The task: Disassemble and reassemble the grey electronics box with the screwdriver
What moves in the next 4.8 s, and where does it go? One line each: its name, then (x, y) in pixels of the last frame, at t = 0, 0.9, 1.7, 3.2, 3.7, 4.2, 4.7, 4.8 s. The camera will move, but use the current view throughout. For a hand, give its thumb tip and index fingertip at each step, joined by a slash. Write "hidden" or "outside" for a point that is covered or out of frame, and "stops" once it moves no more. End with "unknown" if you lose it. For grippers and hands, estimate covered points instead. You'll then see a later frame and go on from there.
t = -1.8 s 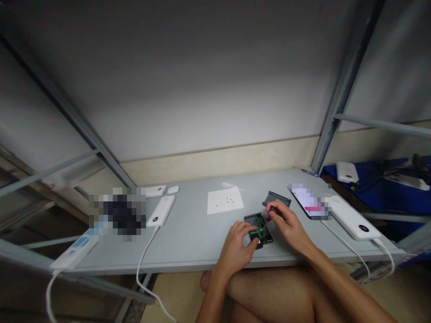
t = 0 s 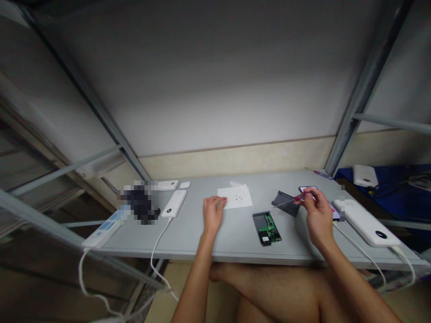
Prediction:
red and black handled screwdriver: (301, 197) (311, 205) (301, 211) (302, 221) stops
green circuit board: (269, 230) (269, 230) (265, 193) (256, 189) (270, 214) (271, 225) (266, 222) (266, 222)
grey box cover: (286, 204) (286, 204) (288, 203) (277, 184) stops
left hand: (227, 203)/(230, 202) (235, 212)/(238, 205) (268, 203)/(265, 195) (248, 221)/(247, 214) (242, 218)/(247, 220) (251, 217)/(252, 218) (248, 217)/(252, 215) (248, 216)/(252, 214)
right hand: (303, 193)/(301, 192) (315, 193)/(308, 195) (299, 212)/(295, 209) (254, 196)/(256, 189) (273, 221)/(269, 209) (276, 234)/(270, 222) (268, 231)/(264, 222) (267, 231)/(264, 223)

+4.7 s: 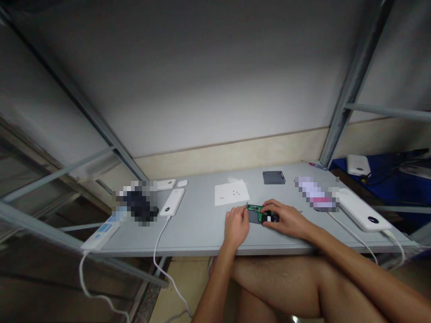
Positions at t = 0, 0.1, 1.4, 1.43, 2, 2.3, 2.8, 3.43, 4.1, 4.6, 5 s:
red and black handled screwdriver: (298, 211) (298, 211) hidden hidden (255, 194) (238, 195) (233, 198) (259, 195) (264, 201) stops
left hand: (246, 210)/(249, 209) (245, 210)/(249, 208) (245, 211)/(247, 204) (245, 211)/(247, 204) (214, 204)/(216, 197) (216, 205)/(213, 196) (216, 205)/(213, 197) (234, 196)/(235, 196) (243, 201)/(245, 199) stops
right hand: (265, 223)/(261, 214) (264, 223)/(261, 215) (264, 224)/(261, 215) (264, 224)/(261, 214) (253, 198)/(248, 195) (236, 197)/(233, 195) (231, 200)/(229, 198) (259, 196)/(256, 194) (265, 202)/(259, 199) (265, 199)/(260, 197) (265, 199)/(261, 197)

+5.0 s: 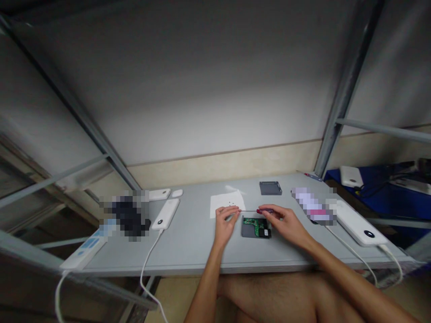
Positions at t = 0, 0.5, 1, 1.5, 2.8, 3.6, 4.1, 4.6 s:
red and black handled screwdriver: (261, 211) (261, 212) (261, 209) (276, 203) (268, 207) (261, 208) stops
left hand: (239, 212)/(241, 212) (237, 212)/(240, 213) (237, 213)/(238, 206) (261, 237)/(260, 215) (262, 235)/(262, 219) (263, 236)/(262, 218) stops
right hand: (263, 212)/(259, 210) (263, 213)/(258, 211) (263, 209)/(260, 206) (276, 198)/(275, 203) (264, 207)/(265, 211) (255, 207)/(258, 207) (257, 201)/(255, 209) (255, 206)/(259, 207)

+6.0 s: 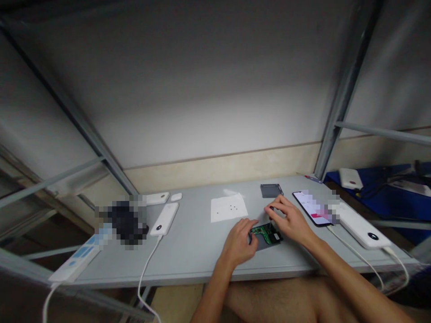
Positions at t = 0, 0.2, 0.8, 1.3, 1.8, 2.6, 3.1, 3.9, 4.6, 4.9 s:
red and black handled screwdriver: (271, 210) (275, 210) (272, 210) (244, 205) (233, 211) (245, 212) stops
left hand: (253, 236)/(260, 224) (253, 236)/(260, 226) (253, 236)/(261, 229) (222, 224)/(219, 212) (220, 224)/(216, 214) (226, 217)/(226, 214) stops
right hand: (267, 209)/(267, 215) (265, 208)/(273, 216) (267, 203)/(274, 214) (243, 205)/(245, 206) (231, 210)/(235, 211) (244, 212)/(245, 212) stops

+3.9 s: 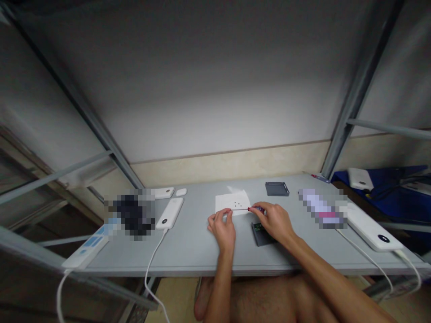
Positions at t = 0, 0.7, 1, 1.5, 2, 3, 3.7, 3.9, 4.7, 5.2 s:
red and black handled screwdriver: (251, 209) (252, 208) (251, 209) (251, 209) (252, 209) (263, 207) (270, 202) (267, 206) (265, 208) (262, 205)
left hand: (229, 213)/(230, 210) (227, 212)/(227, 210) (227, 213)/(227, 211) (227, 213)/(226, 211) (228, 213)/(227, 211) (244, 217)/(245, 216) (255, 227)/(252, 213) (260, 233)/(259, 220) (257, 231)/(260, 223) (256, 232)/(262, 229)
right hand: (252, 208)/(251, 209) (253, 207)/(251, 209) (252, 208)/(250, 210) (253, 207)/(251, 209) (253, 207)/(251, 209) (263, 207)/(263, 204) (269, 199)/(269, 201) (266, 204)/(267, 205) (262, 208)/(260, 206) (264, 203)/(258, 201)

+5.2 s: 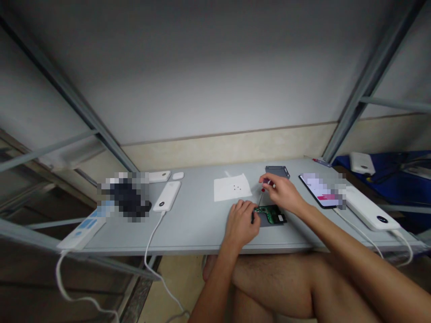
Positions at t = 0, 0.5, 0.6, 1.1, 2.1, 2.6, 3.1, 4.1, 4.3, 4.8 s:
red and black handled screwdriver: (263, 188) (263, 188) (261, 188) (264, 191) (260, 194) (257, 196) (257, 196) (272, 192) (287, 166) (279, 181)
left hand: (256, 214)/(262, 211) (255, 214)/(260, 212) (255, 214)/(260, 212) (255, 215)/(259, 214) (254, 214)/(258, 212) (254, 213)/(258, 212) (252, 210)/(258, 210) (250, 207)/(255, 208) (251, 204)/(256, 201) (256, 204)/(258, 201)
right hand: (265, 186)/(259, 184) (263, 187)/(262, 191) (255, 189)/(262, 191) (272, 191)/(265, 198) unknown

